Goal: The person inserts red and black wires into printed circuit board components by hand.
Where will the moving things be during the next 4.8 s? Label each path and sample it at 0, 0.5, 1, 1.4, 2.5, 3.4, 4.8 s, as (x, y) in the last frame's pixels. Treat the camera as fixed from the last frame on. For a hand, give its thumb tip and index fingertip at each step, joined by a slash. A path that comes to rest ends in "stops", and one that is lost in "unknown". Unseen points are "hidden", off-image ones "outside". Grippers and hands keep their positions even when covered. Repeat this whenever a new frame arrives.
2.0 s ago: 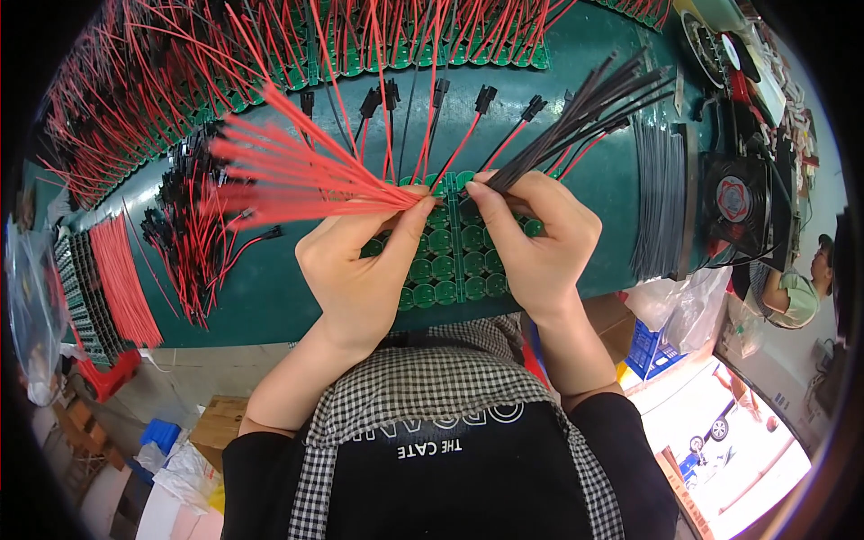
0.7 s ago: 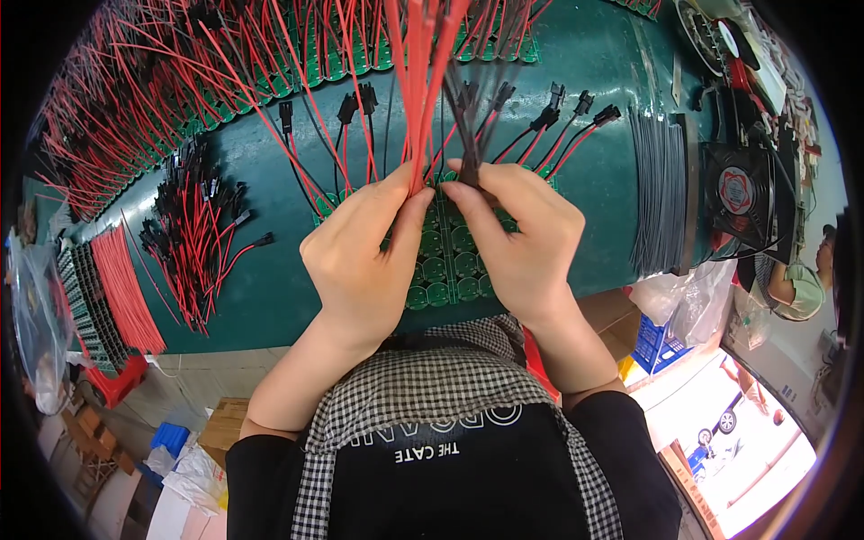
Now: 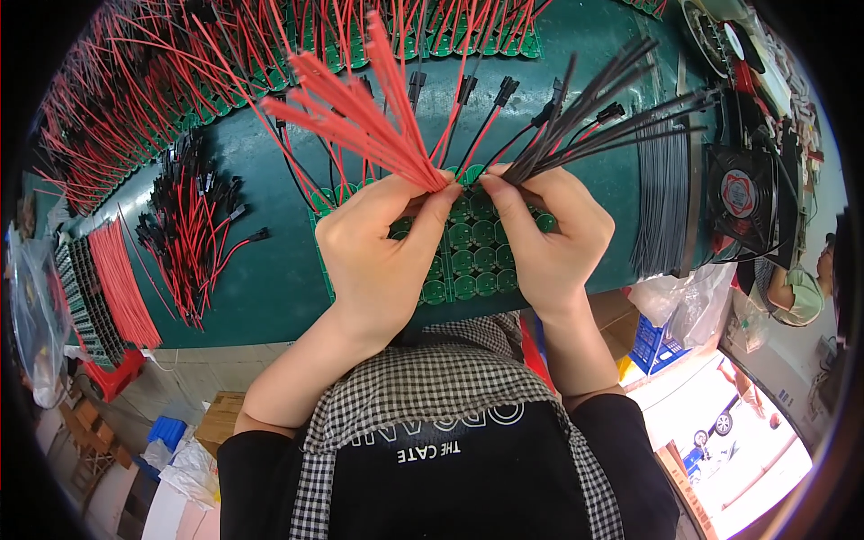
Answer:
bundle of red wires: (375, 131) (383, 128) (476, 88) (452, 78) (393, 132) (590, 269) (375, 147)
bundle of black wires: (581, 131) (577, 127) (538, 110) (526, 101) (631, 145) (555, 222) (637, 175)
left hand: (446, 192)/(438, 178) (448, 191)/(439, 178) (457, 188)/(452, 166) (452, 183)/(448, 159) (474, 189)/(467, 176) (506, 288)/(517, 278) (465, 190)/(457, 177)
right hand: (488, 180)/(509, 181) (486, 180)/(507, 177) (488, 176)/(503, 174) (491, 178)/(506, 173) (522, 181)/(533, 173) (523, 241)/(521, 223) (547, 193)/(546, 178)

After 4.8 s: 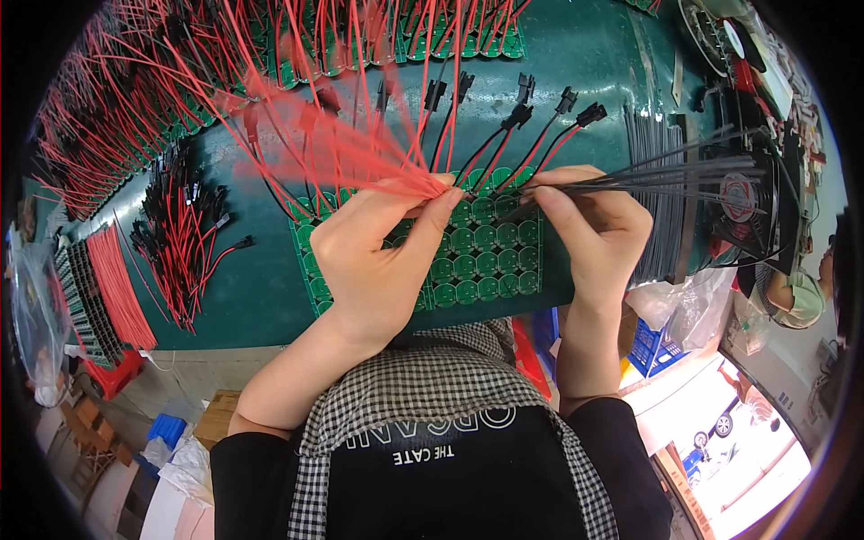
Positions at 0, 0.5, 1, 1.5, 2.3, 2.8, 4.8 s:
bundle of red wires: (354, 155) (399, 139) (425, 147) (466, 144) (507, 100) (457, 101) hidden
bundle of black wires: (628, 180) (609, 195) (607, 183) (605, 179) (570, 118) (596, 109) (565, 107)
left hand: (445, 197)/(437, 184) (447, 197)/(438, 189) (437, 200)/(437, 181) (445, 201)/(437, 193) (457, 191)/(450, 171) (459, 191)/(448, 179) unknown
right hand: (532, 199)/(531, 183) (509, 200)/(508, 184) (508, 196)/(504, 182) (504, 196)/(503, 178) (519, 179)/(524, 169) (521, 172)/(524, 158) (511, 176)/(524, 169)

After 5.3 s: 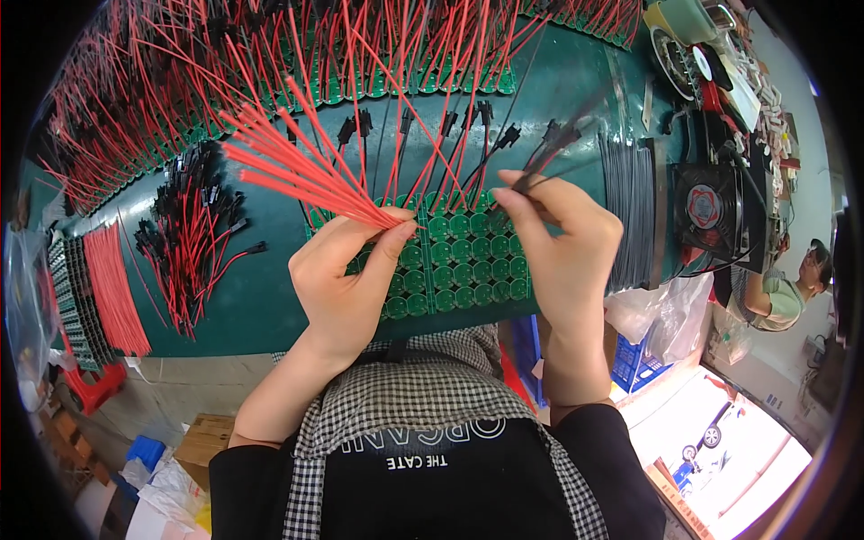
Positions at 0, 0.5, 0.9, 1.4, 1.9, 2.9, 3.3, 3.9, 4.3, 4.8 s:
bundle of red wires: (317, 175) (352, 169) (360, 170) (499, 240) (371, 202) (436, 144) (467, 129) (424, 140) (410, 148) (429, 139)
bundle of black wires: (553, 146) (556, 85) (552, 86) (691, 173) (637, 174) (588, 151) (570, 144) (604, 181) (614, 192) (583, 204)
left hand: (402, 228)/(396, 216) (409, 227)/(403, 215) (412, 226)/(406, 217) (488, 318)/(491, 308) (463, 261)/(468, 251) (462, 215)/(455, 207) (465, 211)/(459, 199) (477, 214)/(466, 203) (480, 211)/(469, 202) (483, 207)/(472, 197)
right hand: (502, 194)/(513, 182) (531, 111)/(532, 110) (539, 87)/(542, 93) (630, 219)/(619, 200) (532, 220)/(534, 212) (509, 202)/(518, 199) (502, 202)/(508, 196) (524, 205)/(533, 199) stops

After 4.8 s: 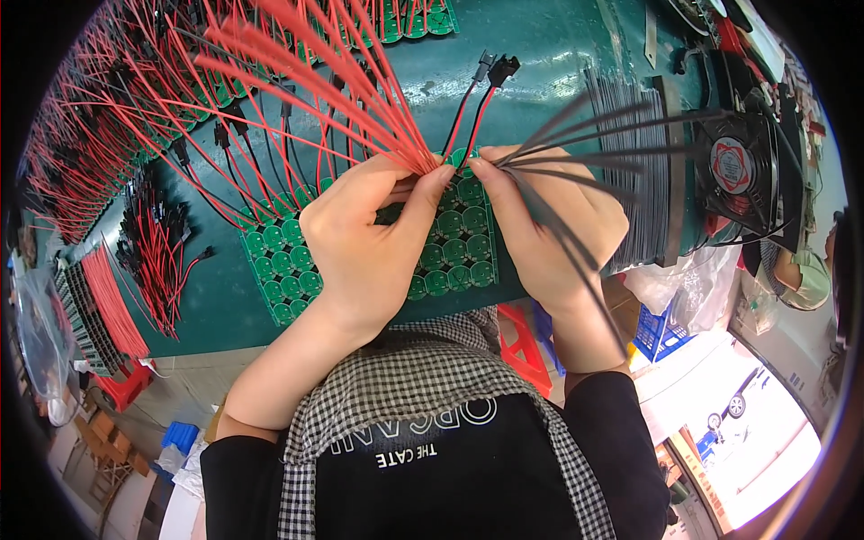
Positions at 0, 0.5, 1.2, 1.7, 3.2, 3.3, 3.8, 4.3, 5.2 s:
bundle of red wires: (362, 105) (365, 103) (388, 95) (430, 77) (215, 176) (220, 184) (225, 223) (227, 234) (494, 217)
bundle of black wires: (567, 162) (508, 132) (486, 80) (599, 118) hidden hidden hidden hidden (573, 188)
left hand: (438, 174)/(424, 165) (440, 173)/(424, 168) (437, 171)/(422, 161) (437, 164)/(425, 156) (308, 191)/(310, 164) (311, 199)/(312, 169) (290, 215)/(304, 186) (291, 226)/(303, 197) (487, 299)/(490, 281)
right hand: (490, 167)/(495, 153) (483, 169)/(488, 154) (470, 159)/(483, 150) (506, 158)/(517, 148) unknown

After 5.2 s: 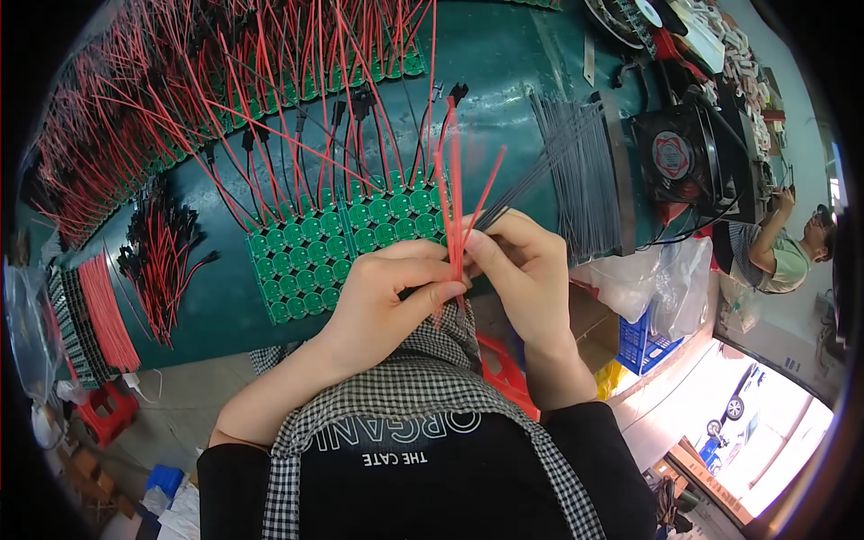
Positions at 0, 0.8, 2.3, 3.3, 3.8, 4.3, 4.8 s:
bundle of red wires: (456, 223) (322, 186) (332, 178) (376, 112) (353, 142) (362, 141) (426, 146)
bundle of black wires: (520, 189) (560, 184) (552, 147) (488, 113) (539, 138) (542, 145) (521, 159)
left hand: (456, 294)/(458, 280) (406, 228)/(405, 222) (410, 203)/(405, 190) (414, 188)/(404, 166) (421, 205)/(413, 194) (427, 205)/(416, 197) (432, 206)/(423, 194)
right hand: (464, 238)/(458, 238) (523, 185)/(523, 176) (459, 191)/(462, 183) (454, 182)/(453, 170) (472, 193)/(476, 183) (471, 196)/(476, 187) (463, 201)/(470, 193)

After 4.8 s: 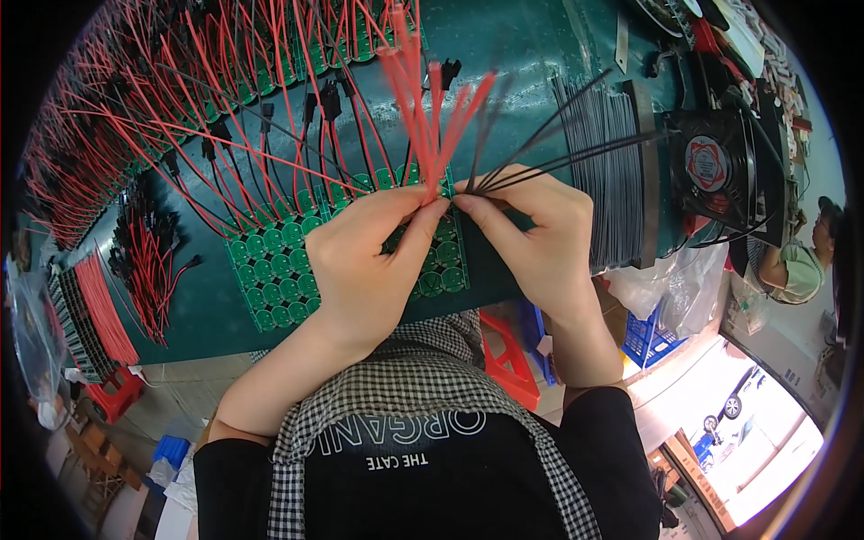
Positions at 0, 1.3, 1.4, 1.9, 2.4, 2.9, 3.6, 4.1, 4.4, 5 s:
bundle of red wires: (428, 135) (373, 148) (386, 136) (413, 119) (352, 132) (376, 144) (459, 125) (453, 98) (443, 73) (437, 70)
bundle of black wires: (540, 155) (548, 157) (548, 157) (523, 157) (501, 199) (502, 198) (486, 167) (516, 182) (474, 128) (445, 105)
left hand: (433, 206)/(422, 191) (410, 216)/(398, 203) (415, 215)/(402, 202) (406, 205)/(397, 183) (378, 221)/(368, 207) (381, 223)/(373, 211) (400, 209)/(392, 193) (390, 197)/(382, 174) (388, 174)/(383, 151) (387, 164)/(393, 150)
right hand: (469, 200)/(478, 191) (456, 203)/(461, 190) (455, 204)/(460, 191) (448, 199)/(454, 185) (431, 219)/(438, 208) (433, 215)/(439, 208) (426, 211)/(435, 196) (429, 214)/(432, 199) (429, 206)/(435, 182) (421, 167)/(426, 141)

